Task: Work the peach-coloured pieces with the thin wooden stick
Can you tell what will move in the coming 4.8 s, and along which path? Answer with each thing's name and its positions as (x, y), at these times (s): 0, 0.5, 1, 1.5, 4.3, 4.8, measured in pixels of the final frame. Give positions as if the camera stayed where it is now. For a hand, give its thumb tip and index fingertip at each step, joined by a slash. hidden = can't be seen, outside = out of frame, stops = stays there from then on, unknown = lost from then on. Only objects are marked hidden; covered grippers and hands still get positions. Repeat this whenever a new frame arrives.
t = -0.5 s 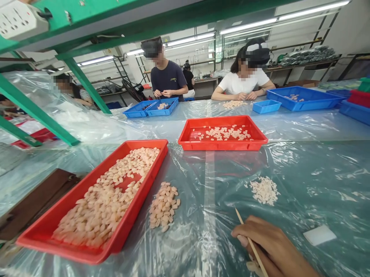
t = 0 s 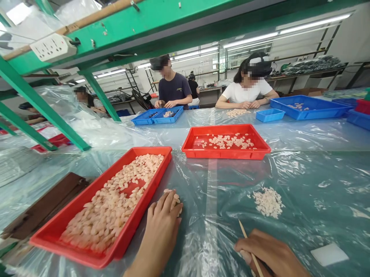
thin wooden stick: (257, 256) (258, 248) (261, 249) (261, 249) hidden hidden
small peach-coloured piece: hidden (224, 235) (236, 244) (238, 243) hidden hidden
left hand: (175, 213)/(184, 207) (228, 235)/(233, 230) (243, 251)/(243, 242) (242, 245)/(241, 242) (227, 261)/(234, 264) (229, 263)/(238, 266)

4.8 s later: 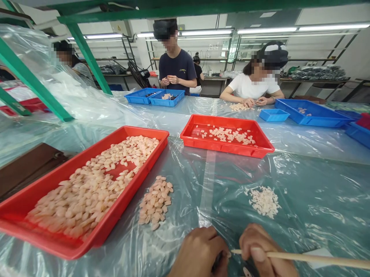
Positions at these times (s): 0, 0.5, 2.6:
thin wooden stick: hidden (315, 236) (258, 240)
small peach-coloured piece: hidden (227, 246) (219, 220)
left hand: (217, 257)/(226, 260) (235, 245)/(233, 242) (223, 215)/(222, 216)

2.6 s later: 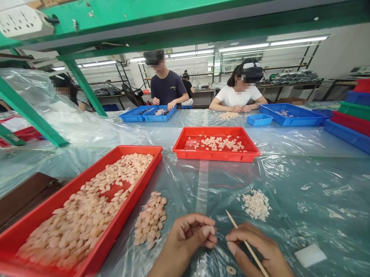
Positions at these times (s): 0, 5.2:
small peach-coloured piece: (212, 230) (223, 265)
left hand: (214, 225)/(215, 225) (230, 264)/(233, 263)

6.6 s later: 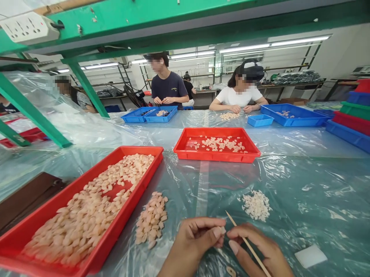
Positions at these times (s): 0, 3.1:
left hand: (225, 227)/(226, 225) outside

